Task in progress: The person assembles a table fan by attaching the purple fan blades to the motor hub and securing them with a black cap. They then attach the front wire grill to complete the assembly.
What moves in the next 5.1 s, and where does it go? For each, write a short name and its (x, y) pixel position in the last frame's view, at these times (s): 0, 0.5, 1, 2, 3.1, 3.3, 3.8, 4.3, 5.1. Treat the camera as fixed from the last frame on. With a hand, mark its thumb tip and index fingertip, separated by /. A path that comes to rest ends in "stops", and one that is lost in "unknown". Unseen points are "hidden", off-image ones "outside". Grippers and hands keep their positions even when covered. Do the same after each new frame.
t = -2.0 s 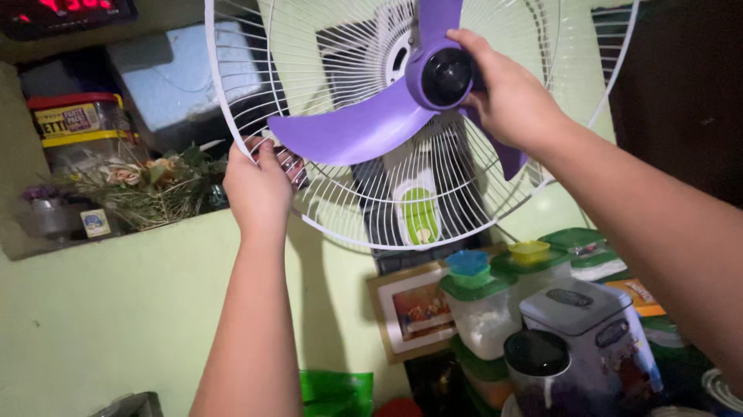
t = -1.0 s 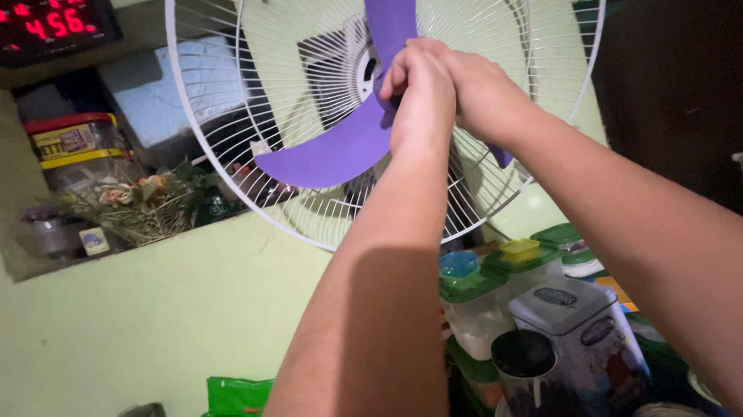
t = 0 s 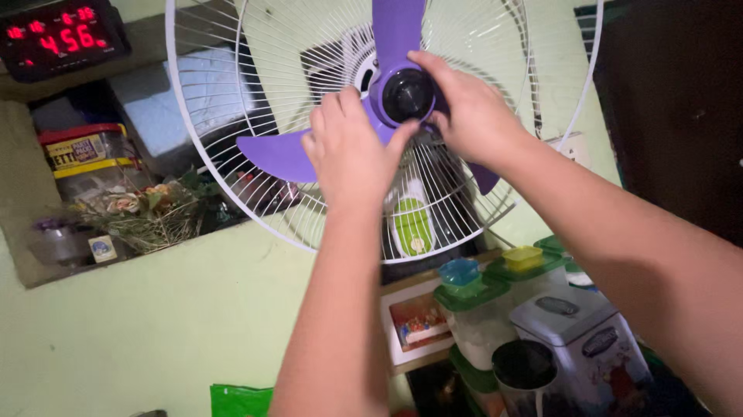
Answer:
left hand: (414, 125)/(352, 89) (398, 121)/(352, 74) (386, 108)/(357, 95) (383, 157)/(356, 110) (376, 152)/(358, 99) (375, 153)/(359, 100) (376, 153)/(357, 101) (376, 155)/(358, 103) (372, 150)/(362, 99)
right hand: (432, 119)/(415, 54) (408, 120)/(403, 52) (409, 120)/(394, 51) (384, 104)/(427, 107) (391, 109)/(422, 92) (413, 111)/(411, 78) (385, 95)/(426, 133) (415, 121)/(392, 90) (413, 107)/(420, 83)

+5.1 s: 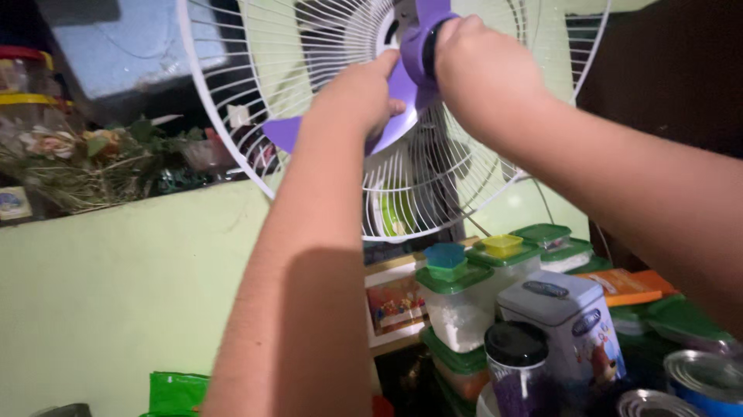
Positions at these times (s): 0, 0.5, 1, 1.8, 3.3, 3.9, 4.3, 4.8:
right hand: (455, 66)/(466, 40) (429, 66)/(485, 77) (452, 63)/(460, 38) (460, 63)/(464, 45) (435, 59)/(432, 66) (429, 41)/(462, 88) (465, 62)/(469, 35) (433, 33)/(440, 85)

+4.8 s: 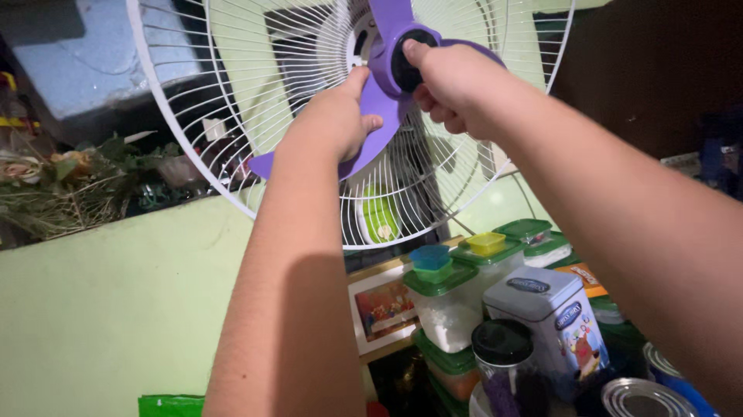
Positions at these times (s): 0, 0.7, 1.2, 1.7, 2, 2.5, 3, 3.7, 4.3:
purple three-blade fan propeller: (404, 61) (403, 62) (403, 60) (404, 63) (398, 59) (404, 62) (407, 57) (408, 65) (527, 91)
left hand: (384, 124)/(368, 65) (381, 123)/(364, 73) (383, 124)/(366, 77) (382, 125)/(365, 69) (380, 126)/(366, 72) (382, 127)/(365, 70) (383, 123)/(367, 65) (360, 139)/(351, 57) outside/(128, 309)
right hand: (409, 41)/(420, 92) (406, 70)/(439, 83) (435, 73)/(440, 42) (390, 74)/(403, 67) (422, 74)/(434, 48) (405, 71)/(443, 41) (408, 76)/(449, 61) (419, 131)/(440, 95) (287, 240)/(282, 192)

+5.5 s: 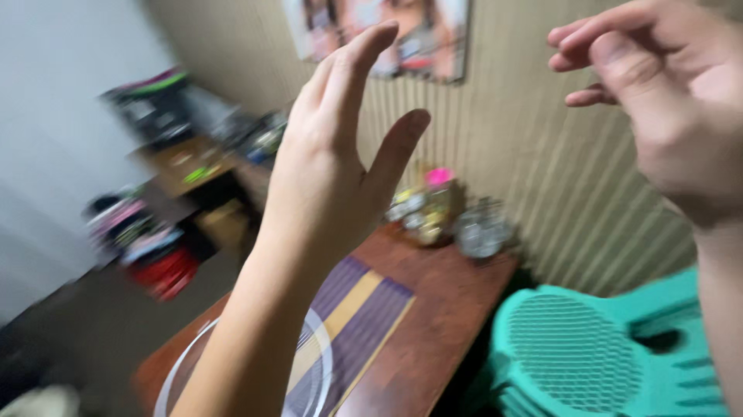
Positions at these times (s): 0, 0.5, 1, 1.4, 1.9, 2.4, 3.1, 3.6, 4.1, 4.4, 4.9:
white wire front grill with Airmax logo: (244, 376) (244, 376) (244, 376) (239, 332) (214, 327) (361, 133) (624, 283) outside hidden hidden hidden
left hand: (420, 121)/(381, 46) (190, 244)/(132, 207) (170, 328)/(136, 314) (187, 412)/(132, 397) outside (355, 268)/(315, 216) (549, 204)/(564, 208) (680, 47)/(699, 70) unknown
right hand: (608, 37)/(577, 43) (314, 184)/(304, 187) (326, 286)/(327, 287) (338, 302)/(350, 283) (329, 275)/(325, 271) (554, 143)/(546, 137) outside unknown

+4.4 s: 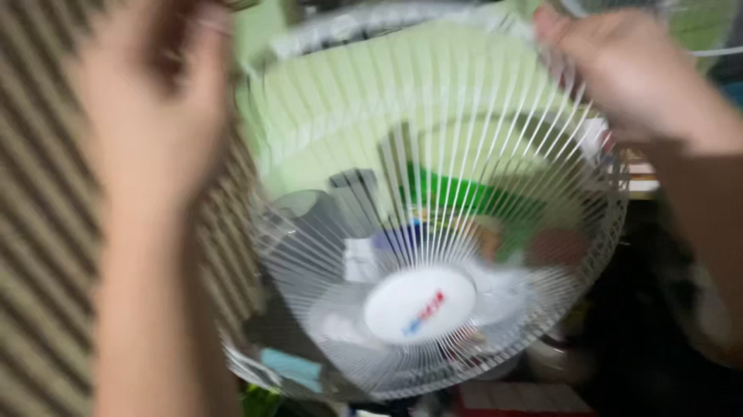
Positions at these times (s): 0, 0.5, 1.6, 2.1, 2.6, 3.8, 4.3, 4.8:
white wire front grill with Airmax logo: (423, 249) (573, 85) outside outside outside outside outside outside
left hand: (206, 13)/outside (340, 58)/(268, 1) outside outside outside outside outside outside
right hand: (550, 12)/(538, 62) outside unknown

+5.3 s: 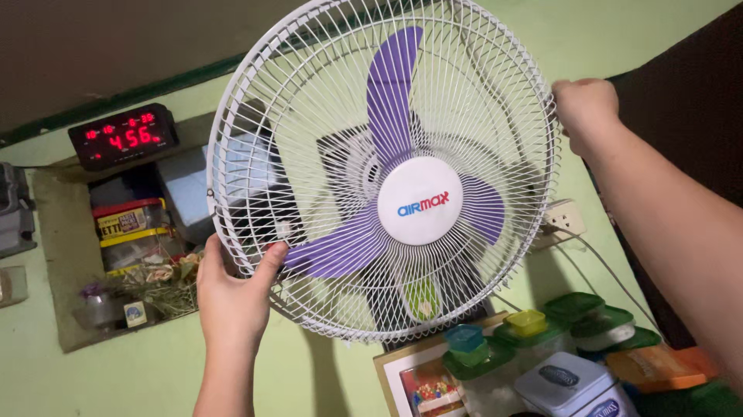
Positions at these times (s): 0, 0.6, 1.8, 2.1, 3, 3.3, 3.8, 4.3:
white wire front grill with Airmax logo: (410, 191) (406, 191) (402, 204) (389, 210) (390, 210) (388, 205) (388, 212) (393, 213)
left hand: (282, 248)/(241, 239) (285, 252)/(249, 241) (307, 253)/(223, 240) (303, 255)/(224, 238) (308, 251)/(230, 239) (306, 252)/(227, 235) (312, 250)/(224, 237) (316, 256)/(212, 221)
right hand: (554, 88)/(551, 100) (553, 79)/(551, 99) (224, 184)/(212, 173) (226, 200)/(227, 189) (211, 205)/(216, 189) (221, 199)/(214, 190) (232, 200)/(240, 190) (235, 198)/(247, 192)

